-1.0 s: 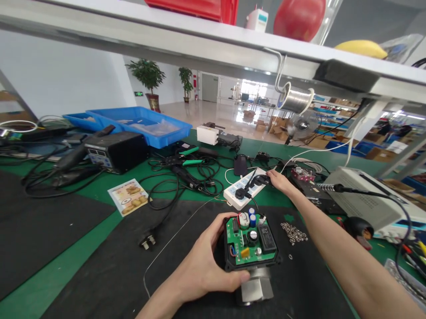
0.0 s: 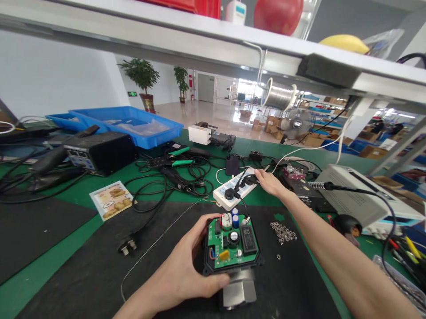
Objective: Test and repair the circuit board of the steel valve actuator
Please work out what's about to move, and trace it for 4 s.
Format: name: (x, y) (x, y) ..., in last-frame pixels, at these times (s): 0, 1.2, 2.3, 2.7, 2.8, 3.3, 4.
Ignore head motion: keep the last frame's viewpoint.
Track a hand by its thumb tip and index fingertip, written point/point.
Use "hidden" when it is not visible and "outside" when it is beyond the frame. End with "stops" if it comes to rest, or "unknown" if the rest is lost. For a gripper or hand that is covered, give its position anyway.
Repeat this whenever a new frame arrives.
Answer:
steel valve actuator with green circuit board: (234, 258) (243, 262) (266, 274) (263, 268) stops
left hand: (227, 280)/(223, 219) (235, 265)/(241, 208) (264, 247)/(262, 218) (259, 239)/(257, 212) stops
right hand: (256, 176)/(257, 172) (252, 270)/(254, 202) (275, 247)/(264, 214) (273, 241)/(260, 218) (273, 241)/(260, 220) stops

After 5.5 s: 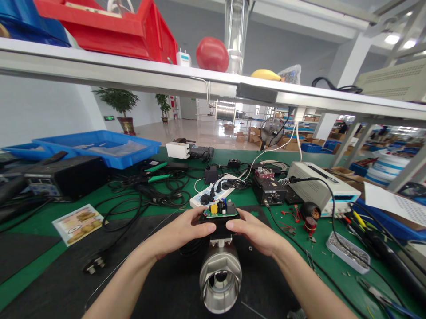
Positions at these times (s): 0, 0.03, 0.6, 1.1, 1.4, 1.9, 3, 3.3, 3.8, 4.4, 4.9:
steel valve actuator with green circuit board: (220, 251) (220, 251) (220, 250) (220, 251) (219, 254) (215, 267) (224, 264) (224, 261) stops
left hand: (215, 225)/(219, 209) (215, 225)/(219, 209) (216, 225)/(221, 210) (218, 228)/(223, 211) (218, 230)/(225, 211) (213, 264)/(221, 226) (226, 254)/(229, 225) (226, 249)/(228, 224) (226, 243)/(227, 222) stops
right hand: (227, 226)/(220, 214) (227, 226)/(220, 214) (226, 225)/(220, 215) (226, 226)/(219, 215) (226, 229)/(219, 214) (234, 223)/(234, 210) (235, 223)/(235, 222) (235, 221)/(235, 220) (233, 216)/(234, 216) stops

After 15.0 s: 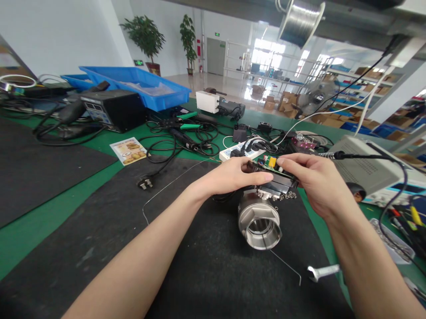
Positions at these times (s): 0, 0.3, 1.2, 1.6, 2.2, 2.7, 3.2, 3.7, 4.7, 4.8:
steel valve actuator with green circuit board: (265, 200) (265, 200) (265, 200) (263, 196) (255, 186) (260, 190) (261, 192) (252, 203) (267, 260) (270, 268)
left hand: (275, 178)/(265, 175) (274, 178)/(266, 175) (275, 178)/(268, 175) (268, 174)/(264, 171) (254, 160)/(256, 164) (260, 163)/(260, 171) (262, 168)/(258, 173) (250, 184)/(258, 164) (216, 265)/(286, 219) (215, 269)/(289, 226)
right hand: (278, 160)/(275, 161) (279, 160)/(275, 161) (279, 161)/(275, 162) (280, 156)/(273, 158) (292, 151)/(283, 152) (288, 152)/(282, 153) (289, 153)/(282, 155) (288, 166)/(278, 167) (312, 287)/(277, 220) (315, 288)/(279, 225)

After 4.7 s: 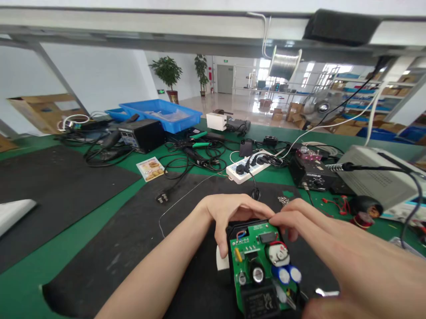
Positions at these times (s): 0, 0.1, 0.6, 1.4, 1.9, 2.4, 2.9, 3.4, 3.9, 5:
steel valve actuator with green circuit board: (260, 270) (263, 278) (272, 278) (265, 237) (266, 240) (265, 238) (261, 281) stops
thin L-shaped hex key: (291, 281) (291, 281) (291, 281) (291, 281) (291, 281) (291, 281) (309, 297) outside hidden outside
left hand: (214, 270)/(280, 233) (214, 274)/(283, 239) (227, 272)/(291, 236) (222, 265)/(264, 207) (245, 290)/(260, 203) (274, 278)/(258, 211) outside/(244, 232) outside/(242, 237) outside/(245, 238) outside/(246, 235)
right hand: (305, 301)/(269, 233) (309, 303)/(272, 237) (308, 299)/(278, 233) (299, 287)/(284, 215) (306, 305)/(287, 219) (322, 261)/(320, 244) (310, 308)/(308, 313) outside outside outside

